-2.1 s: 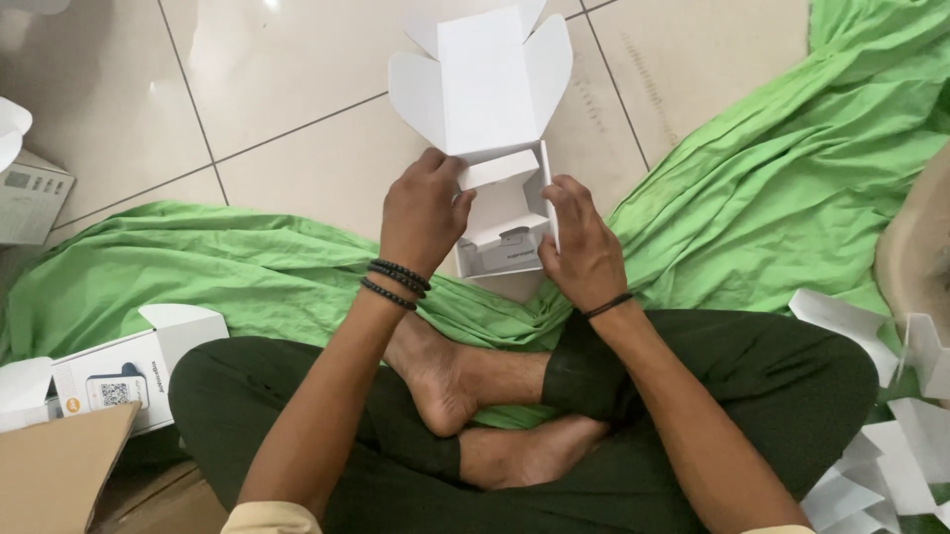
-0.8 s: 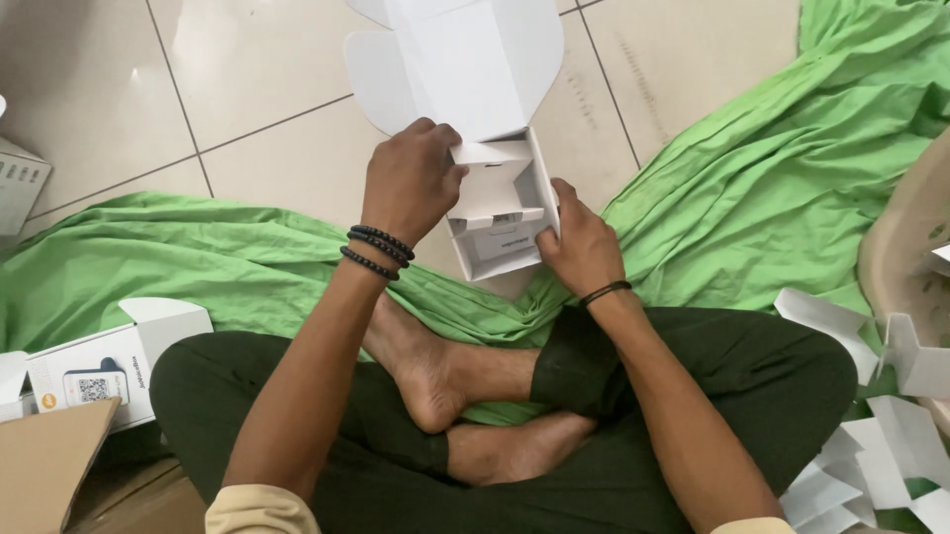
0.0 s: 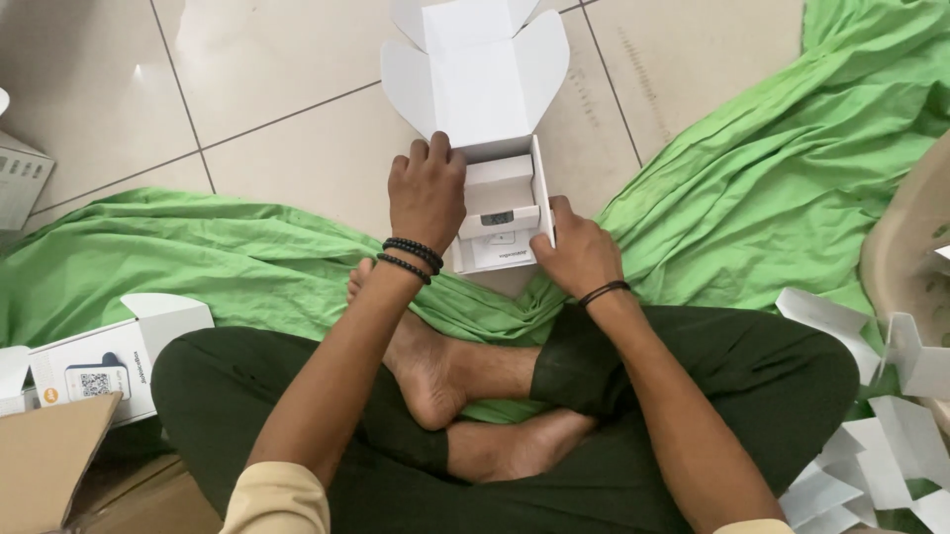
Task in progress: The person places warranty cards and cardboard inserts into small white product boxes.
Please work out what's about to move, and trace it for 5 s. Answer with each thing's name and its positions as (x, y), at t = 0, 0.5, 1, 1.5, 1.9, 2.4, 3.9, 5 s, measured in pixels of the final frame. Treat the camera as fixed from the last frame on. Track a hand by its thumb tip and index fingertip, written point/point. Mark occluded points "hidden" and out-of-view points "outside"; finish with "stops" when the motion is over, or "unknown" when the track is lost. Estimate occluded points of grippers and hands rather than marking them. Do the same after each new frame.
folded cardboard insert with slot: (499, 194) (521, 194) (521, 194) (521, 194) (521, 194) (521, 194) hidden hidden
white cardboard insert with round hole: hidden hidden hidden outside outside (580, 396) (490, 185) (504, 187)
left hand: (452, 184)/(453, 174) (687, 258)/(693, 240) outside outside (854, 426)/(858, 396) (515, 264)/(598, 275) (465, 223)/(472, 171) (397, 117)/(440, 136)
right hand: (543, 236)/(553, 205) (706, 285)/(734, 254) outside outside outside (613, 435)/(658, 361) (526, 205)/(516, 165) (650, 94)/(588, 112)

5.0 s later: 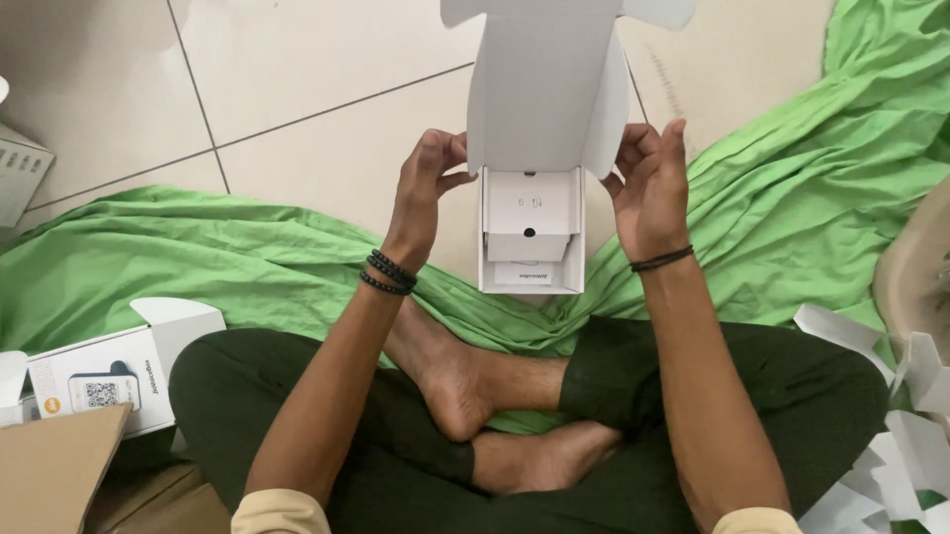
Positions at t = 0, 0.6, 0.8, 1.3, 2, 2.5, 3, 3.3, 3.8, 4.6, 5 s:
white Jio product box: (534, 200) (536, 205) (539, 225) (542, 239) (541, 236) (547, 243) (527, 251) (534, 217) (540, 197) (535, 186) (502, 167)
white cardboard insert with round hole: (530, 212) (528, 229) (528, 235) hidden hidden hidden hidden hidden hidden hidden hidden
left hand: (424, 137)/(462, 156) (439, 166)/(474, 147) (443, 171)/(481, 164) (478, 179)/(487, 185) (475, 179)/(499, 174) (492, 190)/(510, 188) (502, 247)/(468, 208) (461, 208)/(467, 186) (463, 192)/(473, 183) (502, 220)/(494, 181) (454, 240)/(444, 195)
right hand: (686, 123)/(617, 137) (634, 173)/(610, 170) (633, 174)/(608, 169) (633, 172)/(592, 178) (622, 178)/(581, 177) (612, 187)/(576, 186) (559, 239)/(587, 208) (647, 226)/(617, 194) (635, 205)/(611, 190) (555, 213)/(578, 164) (545, 237)/(587, 182)

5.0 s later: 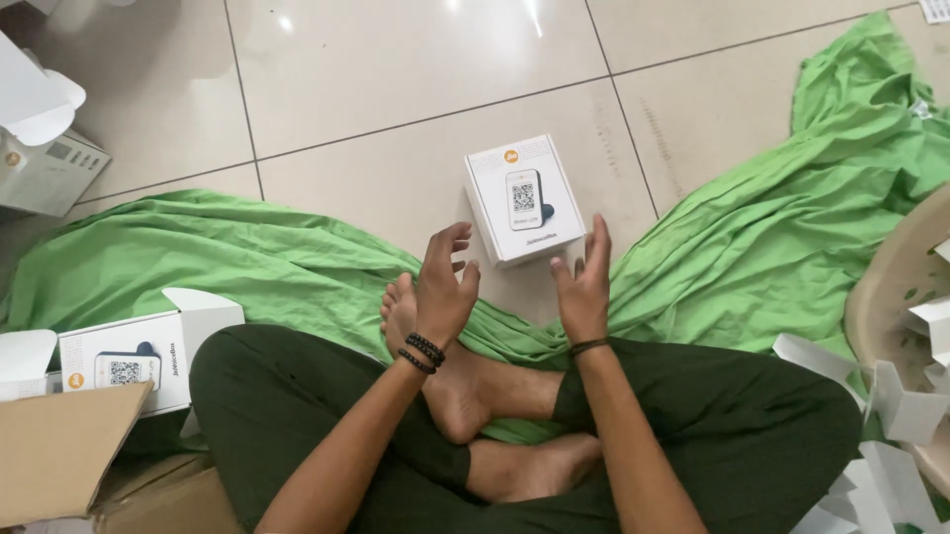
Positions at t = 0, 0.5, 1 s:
left hand: (474, 263)/(468, 222) (452, 264)/(444, 239) (452, 265)/(450, 244)
right hand: (556, 267)/(597, 219) (461, 148)/(473, 134) (443, 179)/(458, 148)

